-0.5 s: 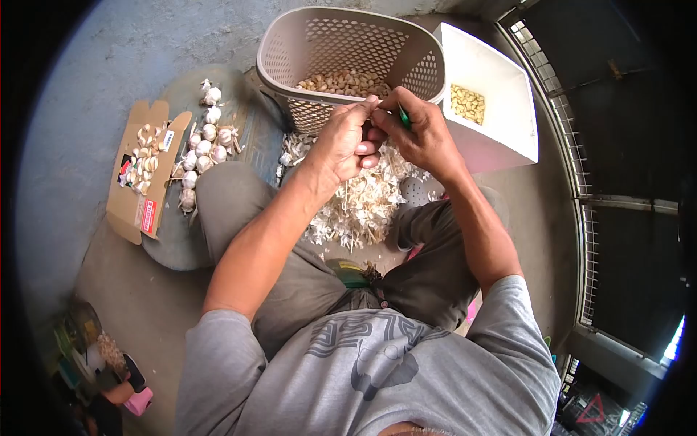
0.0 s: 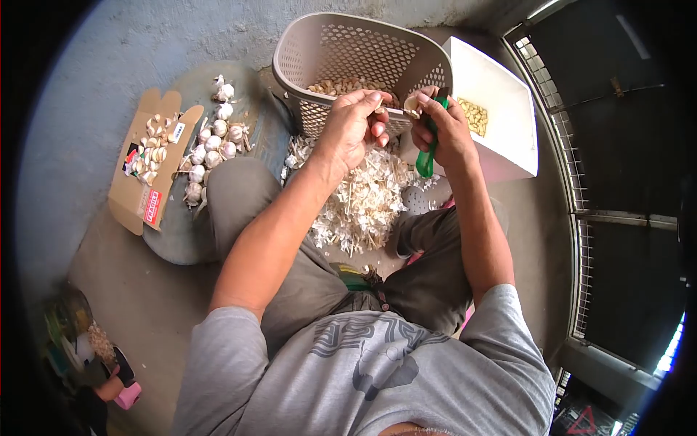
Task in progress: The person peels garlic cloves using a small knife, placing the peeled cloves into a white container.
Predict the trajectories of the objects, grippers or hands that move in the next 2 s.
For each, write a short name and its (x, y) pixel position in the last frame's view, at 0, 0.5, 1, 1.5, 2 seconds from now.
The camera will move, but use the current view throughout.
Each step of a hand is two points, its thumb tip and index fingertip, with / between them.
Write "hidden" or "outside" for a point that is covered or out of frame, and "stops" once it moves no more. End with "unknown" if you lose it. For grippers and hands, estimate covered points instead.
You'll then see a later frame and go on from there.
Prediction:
small green-handled knife: (432, 136) (447, 123) (453, 72) (454, 92) (453, 87)
piece of garlic bulb: (380, 107) (395, 75) (429, 62) (431, 66) (411, 53)
garlic clove: (413, 104) (426, 91) hidden hidden hidden
left hand: (377, 92)/(391, 100) (405, 64)/(401, 65) (432, 49)/(430, 65) (435, 48)/(432, 67) (406, 33)/(411, 49)
right hand: (423, 97)/(416, 104) (435, 84)/(430, 90) (430, 63)/(440, 62) (426, 67)/(431, 72) (439, 51)/(436, 52)

